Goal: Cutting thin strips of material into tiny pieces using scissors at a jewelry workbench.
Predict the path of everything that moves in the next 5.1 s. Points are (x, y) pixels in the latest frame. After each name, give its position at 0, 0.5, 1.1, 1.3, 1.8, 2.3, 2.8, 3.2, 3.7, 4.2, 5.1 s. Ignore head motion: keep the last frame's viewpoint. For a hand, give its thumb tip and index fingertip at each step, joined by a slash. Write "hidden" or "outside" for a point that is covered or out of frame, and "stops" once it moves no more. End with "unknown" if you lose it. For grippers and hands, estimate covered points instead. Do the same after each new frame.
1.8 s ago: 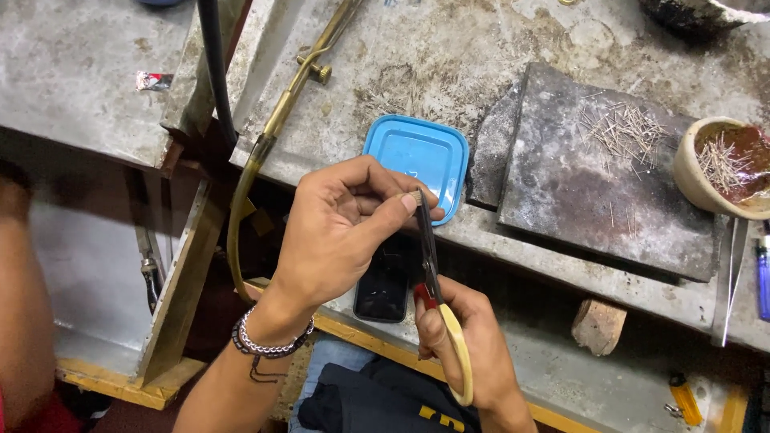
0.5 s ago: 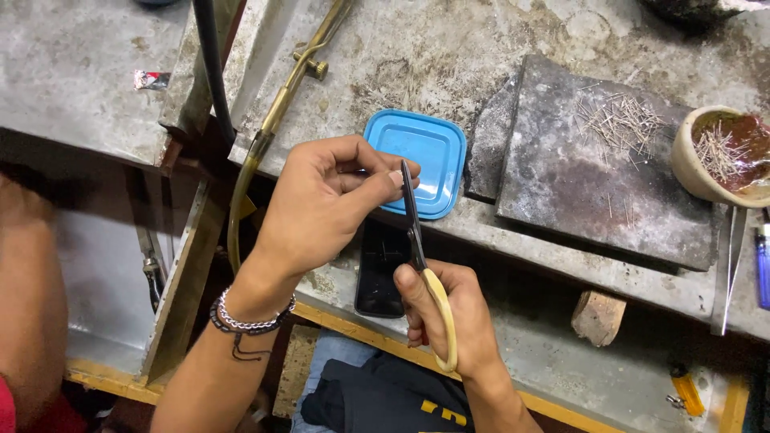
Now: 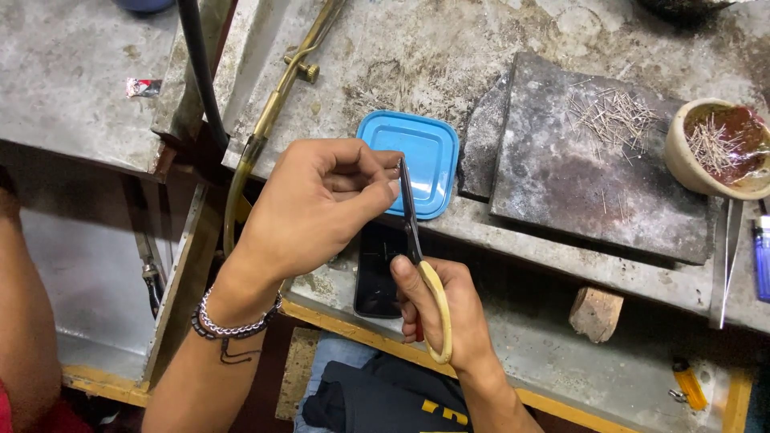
scissors with red and yellow handles: (415, 249) (413, 252) (415, 249) (415, 251) (416, 254) (526, 281) (555, 287) (557, 260) (573, 291) (586, 279) (446, 313)
small fringed metal strip: (397, 185) (399, 186) (399, 187) (400, 188) (395, 191) (433, 257) (453, 294) (476, 298) (474, 290) (473, 281) (436, 236)
left hand: (396, 184)/(392, 199) (402, 180)/(384, 206) (402, 185)/(390, 202) (404, 189)/(389, 206) (400, 193)/(386, 205) (433, 257)/(420, 262) (457, 297)/(440, 298) (486, 309)/(492, 310) (470, 293)/(465, 290) (477, 282)/(466, 291) (424, 241)/(419, 245)
right hand: (393, 256)/(410, 304) (391, 259)/(410, 311) (393, 259)/(416, 306) (392, 260)/(415, 308) (394, 265)/(412, 310) (440, 291)/(462, 279) (464, 292)/(489, 290) (476, 297)/(488, 295) (476, 301)/(505, 295) (481, 285)/(505, 284) (438, 367)/(420, 339)

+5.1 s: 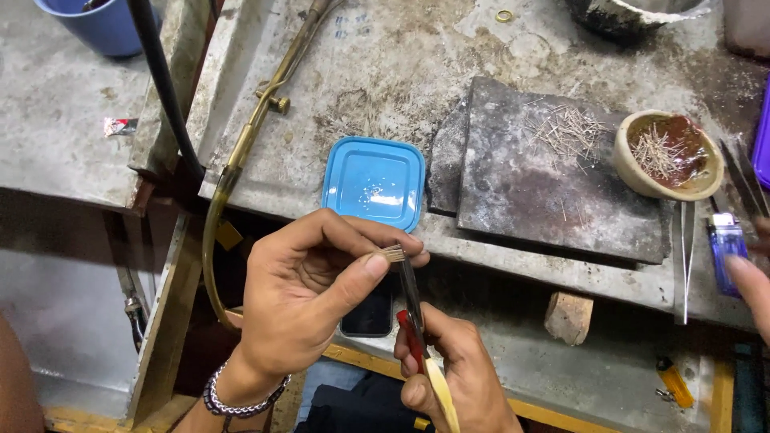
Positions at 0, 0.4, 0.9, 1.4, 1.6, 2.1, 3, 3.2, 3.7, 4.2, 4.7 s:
scissors with red and yellow handles: (416, 327) (411, 326) (409, 325) (405, 323) (404, 326) (403, 322) (397, 315) (395, 311) (388, 293) (389, 277) (390, 270)
small fringed metal strip: (393, 254) (387, 249) (381, 247) (375, 242) (373, 242) (369, 240) (365, 230) (364, 228) (356, 209) (359, 208) (360, 216)
left hand: (382, 259)/(379, 263) (380, 252)/(371, 262) (373, 248)/(361, 264) (369, 241)/(360, 257) (370, 240)/(360, 259) (368, 235)/(360, 255) (367, 226)/(358, 247) (366, 225)/(357, 246) (358, 208)/(350, 227) (359, 207)/(351, 223) (365, 219)/(355, 228)
right hand: (405, 380)/(396, 355) (390, 364)/(399, 356) (384, 364)/(401, 359) (373, 349)/(399, 364) (394, 357)/(386, 357) (381, 346)/(391, 351) (374, 337)/(390, 350) (372, 333)/(390, 347) (364, 313)/(385, 336) (367, 287)/(386, 330) (367, 280)/(389, 326)

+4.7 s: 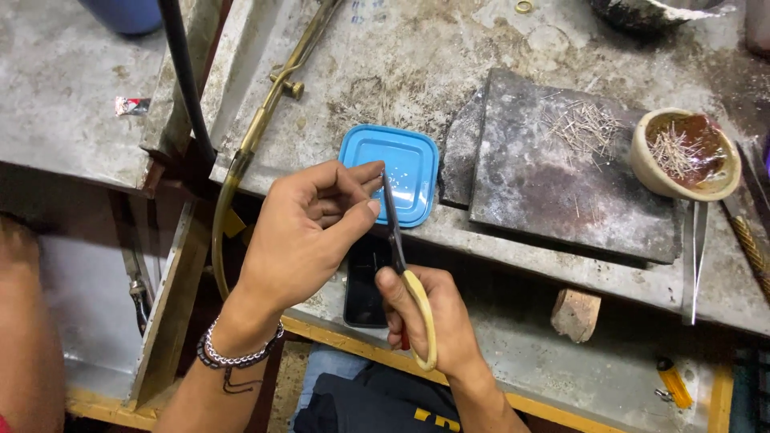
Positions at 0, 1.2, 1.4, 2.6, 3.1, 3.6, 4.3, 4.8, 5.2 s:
scissors with red and yellow handles: (399, 259) (401, 257) (401, 264) (403, 261) (473, 250) (487, 249) (434, 268) (406, 294) (405, 293)
small fringed metal strip: (374, 202) (377, 205) (373, 200) (365, 195) (402, 247) (405, 257) (386, 208) (378, 209) (375, 211)
left hand: (379, 206)/(368, 214) (379, 208)/(366, 220) (376, 201)/(369, 213) (366, 198)/(361, 203) (398, 246)/(393, 253) (403, 255)/(396, 264) (385, 210)/(379, 216) (375, 210)/(370, 221) (375, 212)/(368, 221)
right hand: (376, 268)/(396, 315) (377, 266)/(397, 309) (371, 281)/(390, 310) (378, 275)/(396, 308) (398, 260)/(420, 262) (409, 259)/(430, 261) (409, 294)/(400, 290) (394, 331)/(385, 322) (389, 325)/(389, 327)

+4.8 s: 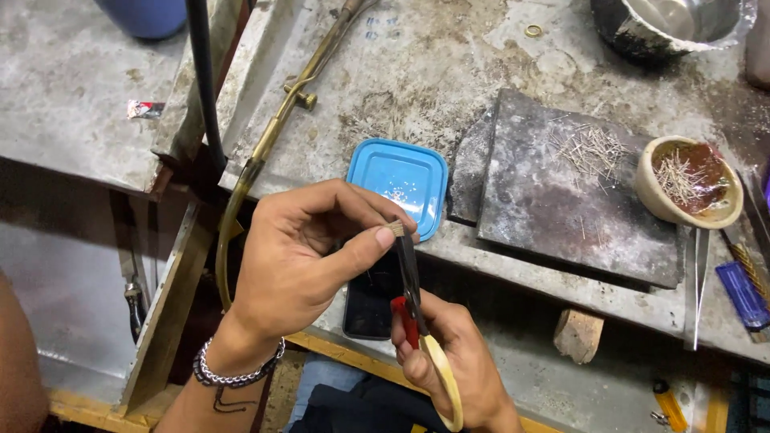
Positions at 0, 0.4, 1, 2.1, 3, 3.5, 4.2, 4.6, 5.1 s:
scissors with red and yellow handles: (416, 313) (414, 311) (412, 309) (406, 303) (407, 270) (405, 274) (408, 275) (413, 270) (521, 277)
small fringed metal strip: (396, 229) (392, 230) (387, 228) (387, 217) (388, 198) (380, 197) (389, 198) (389, 203) (416, 268)
left hand: (394, 230)/(387, 240) (393, 232)/(385, 240) (391, 228)/(384, 239) (388, 218)/(380, 230) (387, 202)/(372, 221) (381, 193)/(375, 209) (386, 196)/(385, 207) (396, 203)/(374, 216) (417, 267)/(407, 275)
right hand: (407, 352)/(392, 340) (400, 346)/(395, 345) (392, 344)/(399, 346) (393, 332)/(397, 345) (397, 281)/(395, 330) (392, 288)/(394, 330) (391, 292)/(396, 329) (394, 284)/(395, 322) (426, 276)/(452, 276)

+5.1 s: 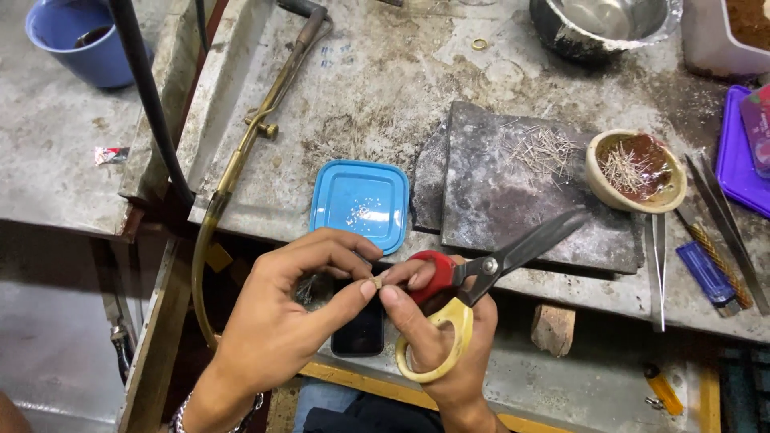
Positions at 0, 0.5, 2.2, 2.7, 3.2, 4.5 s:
scissors with red and yellow handles: (476, 280) (481, 281) (460, 315) (436, 331) (438, 340) (392, 326)
small fringed metal strip: (375, 283) (381, 294) hidden hidden hidden (365, 249)
right hand: (387, 289)/(413, 287) (391, 295)/(415, 295) (405, 343)/(427, 344) (388, 361)/(410, 361) (392, 366)/(415, 365) (379, 350)/(380, 359)

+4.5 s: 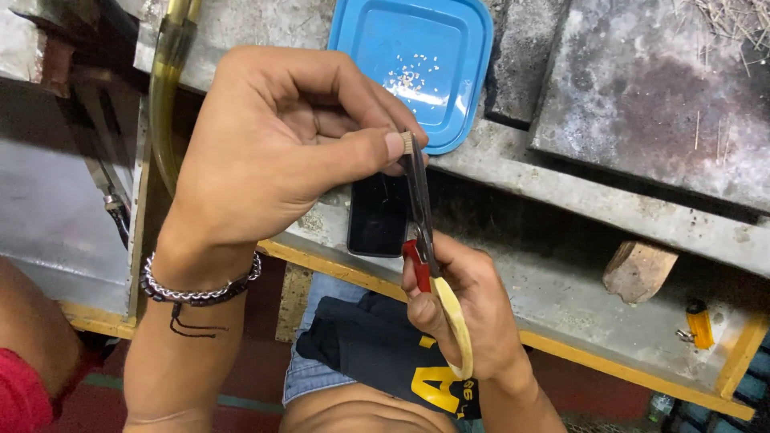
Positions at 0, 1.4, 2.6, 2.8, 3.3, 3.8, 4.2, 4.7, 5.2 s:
scissors with red and yellow handles: (428, 255) (419, 240) (416, 226) (415, 221) (420, 210) (424, 207) (432, 211) (425, 258) (424, 265)
small fringed metal strip: (407, 142) (397, 127) (396, 109) (394, 103) (388, 97) (380, 108) (380, 115) (398, 142) (398, 158)
left hand: (411, 141)/(390, 146) (390, 130)/(384, 137) (401, 105)/(389, 113) (404, 98)/(385, 107) (397, 93)/(381, 100) (393, 107)/(360, 114) (390, 111)/(368, 119) (401, 145)/(392, 139) (405, 157)/(389, 155)
right hand: (412, 295)/(405, 288) (387, 279)/(420, 288) (391, 266)/(397, 276) (390, 255)/(407, 277) (407, 239)/(412, 277) (406, 233)/(414, 275) (412, 244)/(415, 270) (413, 313)/(405, 295) (388, 315)/(427, 292)

